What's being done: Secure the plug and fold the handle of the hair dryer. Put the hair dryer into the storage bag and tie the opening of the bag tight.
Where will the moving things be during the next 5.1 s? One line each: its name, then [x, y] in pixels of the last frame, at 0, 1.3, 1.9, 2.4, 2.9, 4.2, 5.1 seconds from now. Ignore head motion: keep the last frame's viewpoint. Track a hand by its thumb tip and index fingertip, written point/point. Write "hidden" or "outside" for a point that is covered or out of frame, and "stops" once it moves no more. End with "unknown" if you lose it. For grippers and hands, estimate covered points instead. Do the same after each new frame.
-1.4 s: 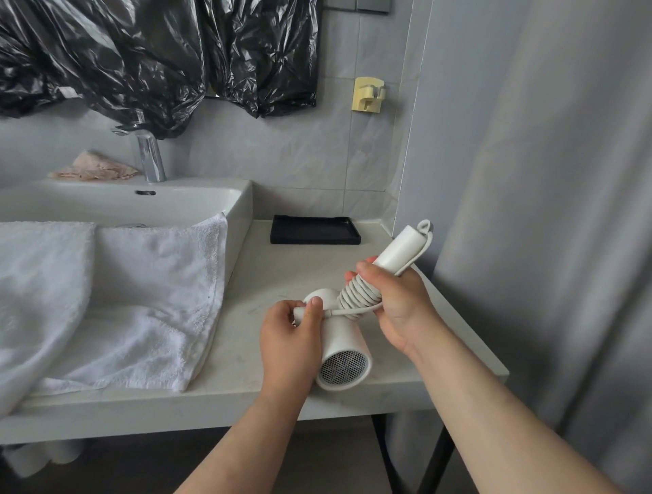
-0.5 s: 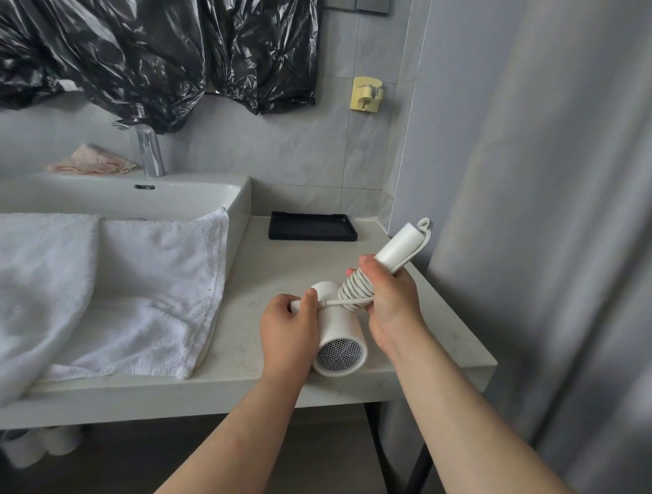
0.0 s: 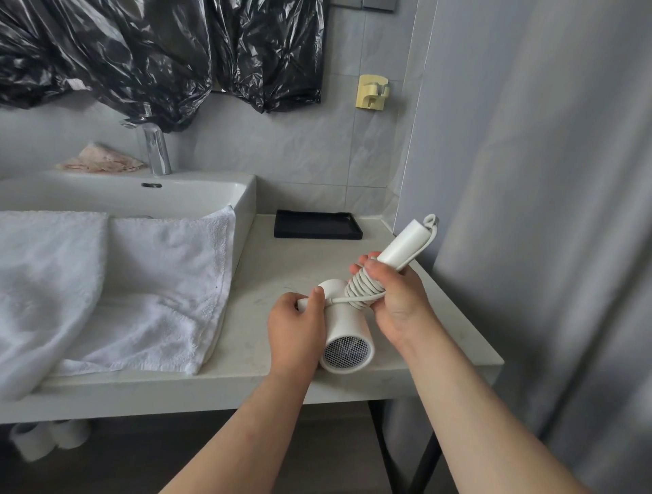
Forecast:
white hair dryer: [354, 295] [352, 318] [341, 274] [290, 149] [240, 72] outside outside
left hand: [314, 285]/[313, 308] [291, 307]/[320, 309] [296, 265]/[316, 279] [239, 122]/[262, 177] [183, 61]/[221, 105] unknown
right hand: [363, 264]/[367, 258] [346, 351]/[344, 301] [337, 278]/[336, 275] [288, 127]/[282, 165] [224, 39]/[235, 90] outside outside

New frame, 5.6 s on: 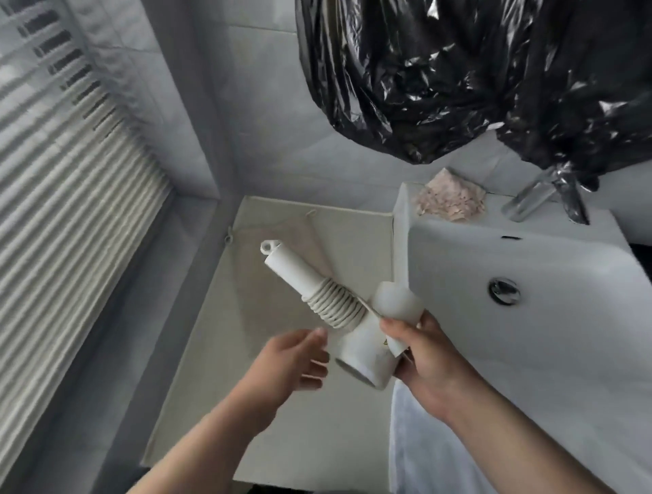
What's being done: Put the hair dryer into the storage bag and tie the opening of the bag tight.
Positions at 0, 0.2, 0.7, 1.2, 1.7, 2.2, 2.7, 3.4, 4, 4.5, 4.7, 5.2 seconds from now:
white hair dryer: [349, 316] [357, 313] [360, 329] [379, 339] [373, 352] [364, 406] [342, 387] [322, 368] [320, 361] [305, 366] [302, 360] [306, 364]
beige drawstring storage bag: [277, 280] [277, 280] [304, 313] [293, 339] [277, 321] [274, 305] [279, 315] [278, 304] [281, 302] [305, 297] stops
left hand: [327, 333]/[329, 351] [298, 345]/[292, 320] [278, 346]/[266, 338] [284, 336]/[280, 311] [324, 410]/[314, 380] [296, 334]/[289, 344] [309, 366]/[316, 362] [301, 365]/[305, 357] [280, 384]/[294, 358] [271, 361]/[271, 351] [272, 347]/[268, 349] [286, 343]/[289, 345]
right hand: [374, 327]/[382, 306] [378, 322]/[386, 307] [381, 340]/[388, 325] [400, 352]/[404, 338] [393, 363]/[402, 351] [384, 417]/[397, 407] [344, 366]/[366, 378] [322, 340]/[320, 355] [331, 369]/[331, 334] [312, 385]/[339, 371] [318, 370]/[339, 373] [307, 386]/[334, 350]

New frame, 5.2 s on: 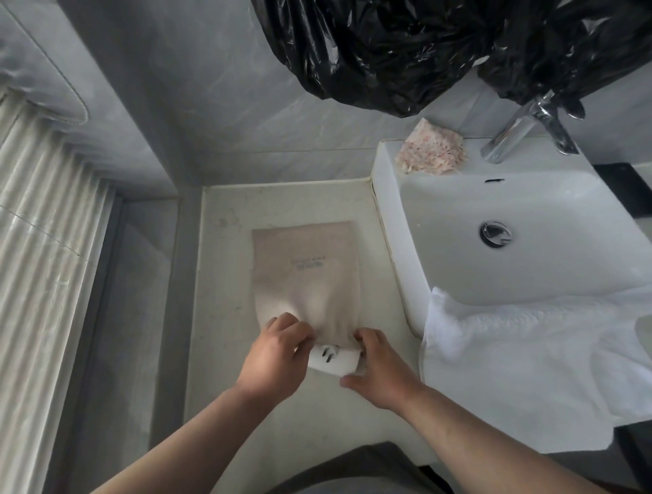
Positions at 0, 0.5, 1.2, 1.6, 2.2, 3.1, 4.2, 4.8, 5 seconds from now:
beige drawstring storage bag: [307, 283] [297, 288] [298, 291] [299, 291] [300, 290] [312, 301] [315, 315] [329, 333] [328, 332]
left hand: [305, 341]/[310, 343] [305, 369]/[301, 367] [297, 353]/[290, 360] [294, 356]/[282, 358] [300, 336]/[295, 353] [303, 329]/[303, 345] [274, 372]/[279, 401] [240, 410]/[245, 436] [235, 406]/[248, 426]
right hand: [338, 378]/[352, 333] [347, 364]/[367, 370] [340, 353]/[350, 345] [357, 348]/[350, 341] [338, 316]/[342, 337] [326, 311]/[322, 327] [372, 379]/[380, 391] [450, 368]/[454, 387] [455, 365]/[460, 382]

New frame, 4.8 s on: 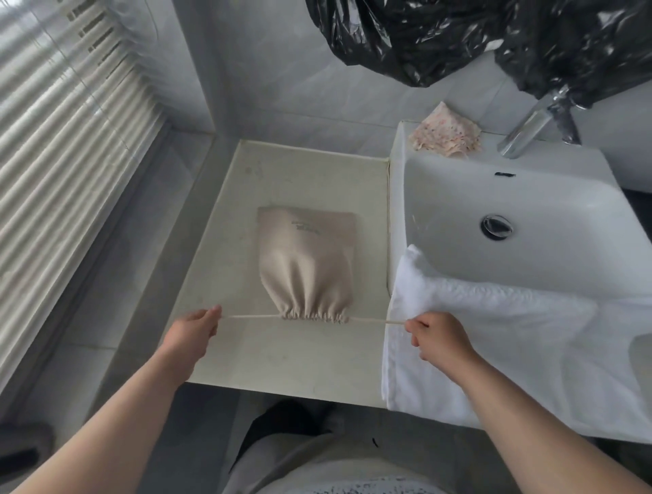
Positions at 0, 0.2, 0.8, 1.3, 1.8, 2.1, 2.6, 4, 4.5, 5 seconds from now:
beige drawstring storage bag: [307, 262] [307, 262] [308, 263] [308, 268] [306, 278] [314, 276] [422, 349] outside outside outside
left hand: [217, 306]/[216, 326] [215, 302]/[221, 320] [333, 320]/[333, 332] [273, 232]/[263, 235] [263, 255]/[266, 258] [266, 244]/[271, 246] [357, 293]/[347, 304] outside outside outside
right hand: [411, 321]/[410, 339] [417, 321]/[419, 338] [365, 310]/[363, 343] [356, 295]/[349, 302] [354, 293]/[351, 292] [369, 302]/[361, 297] [503, 386]/[488, 370] outside outside outside

